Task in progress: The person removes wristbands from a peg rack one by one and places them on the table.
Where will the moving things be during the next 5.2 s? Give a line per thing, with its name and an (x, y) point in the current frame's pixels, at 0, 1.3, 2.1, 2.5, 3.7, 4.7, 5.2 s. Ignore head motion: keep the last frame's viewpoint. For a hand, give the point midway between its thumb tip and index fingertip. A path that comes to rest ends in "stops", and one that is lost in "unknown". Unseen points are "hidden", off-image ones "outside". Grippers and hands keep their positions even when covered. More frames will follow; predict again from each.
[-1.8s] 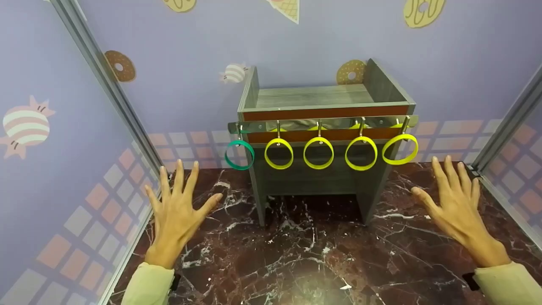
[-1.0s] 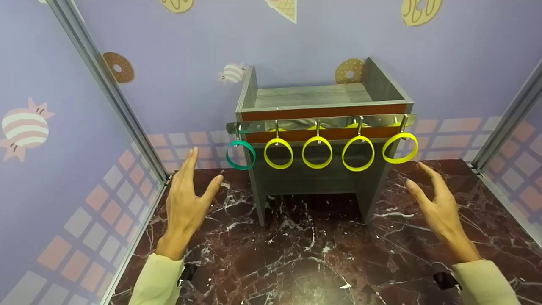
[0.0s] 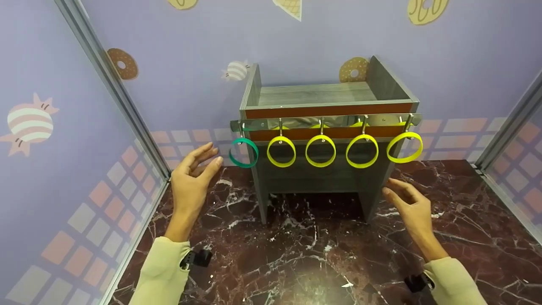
green wristband: (244, 153) (245, 153) (243, 149) (239, 151) (232, 198) (242, 220) (245, 226)
left hand: (214, 149) (228, 150) (223, 141) (216, 143) (214, 193) (226, 214) (231, 220)

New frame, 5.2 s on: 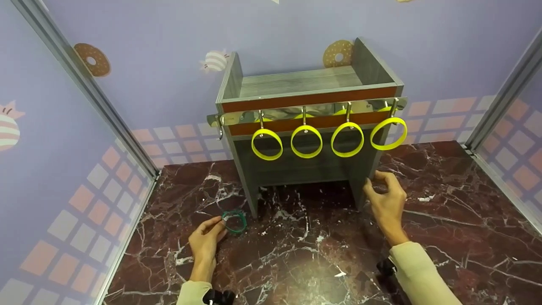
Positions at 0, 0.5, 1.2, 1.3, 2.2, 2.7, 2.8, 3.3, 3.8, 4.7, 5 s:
yellow wristband: (267, 145) (267, 145) (267, 145) (267, 145) (267, 145) (267, 145) (267, 145) (267, 145) (264, 145) (249, 144) (239, 153)
left hand: (220, 216) (222, 220) (220, 221) (221, 221) (224, 203) (232, 182) (234, 177) (245, 156) (250, 148) (232, 147) (222, 155)

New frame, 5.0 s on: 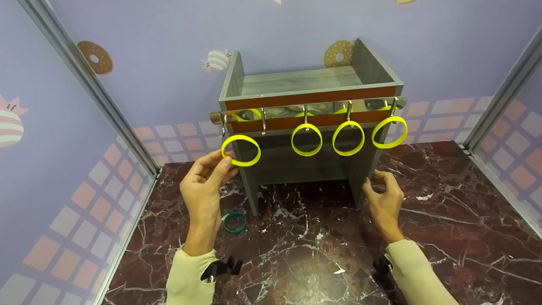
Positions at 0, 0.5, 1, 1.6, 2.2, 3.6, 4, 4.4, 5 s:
yellow wristband: (241, 150) (230, 164) (220, 181) (217, 196) (213, 209) (212, 222) stops
left hand: (225, 152) (215, 166) (207, 182) (204, 197) (202, 209) (200, 221) (200, 223) (201, 217) (228, 193)

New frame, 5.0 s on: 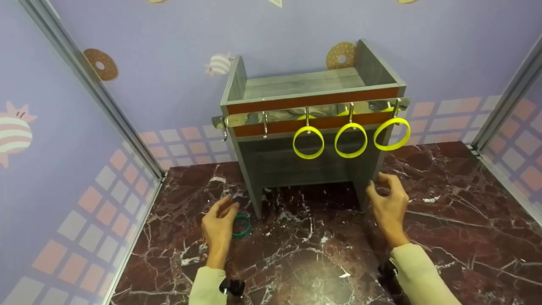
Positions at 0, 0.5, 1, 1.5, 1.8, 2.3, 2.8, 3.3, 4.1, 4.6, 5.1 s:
left hand: (231, 196) (244, 185) (249, 183) (250, 185) stops
right hand: (370, 177) (370, 176) (370, 176) (371, 178) (371, 177) (370, 177) (372, 174) (391, 154) (398, 139) (401, 135) (406, 135)

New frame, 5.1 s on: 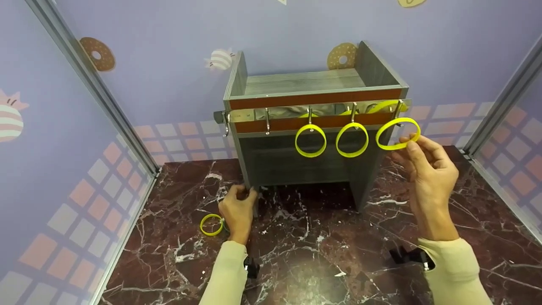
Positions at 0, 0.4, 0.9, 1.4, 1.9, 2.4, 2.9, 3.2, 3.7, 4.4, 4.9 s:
yellow wristband: (398, 134) (403, 137) (406, 144) (404, 154) (401, 171) (392, 185) (386, 196) (382, 202) (376, 208) (372, 213) (372, 214)
right hand: (407, 136) (411, 140) (414, 147) (412, 157) (411, 175) (402, 187) (394, 198) (391, 203) (385, 208) stops

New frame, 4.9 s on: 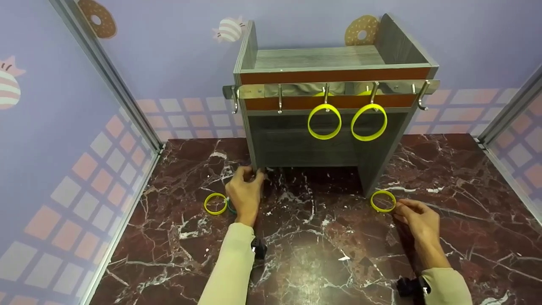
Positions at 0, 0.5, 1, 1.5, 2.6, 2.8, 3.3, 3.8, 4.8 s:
right hand: (393, 199) (390, 181) (383, 164) (377, 151) (377, 128) (377, 128) (378, 128) (382, 125) (391, 123)

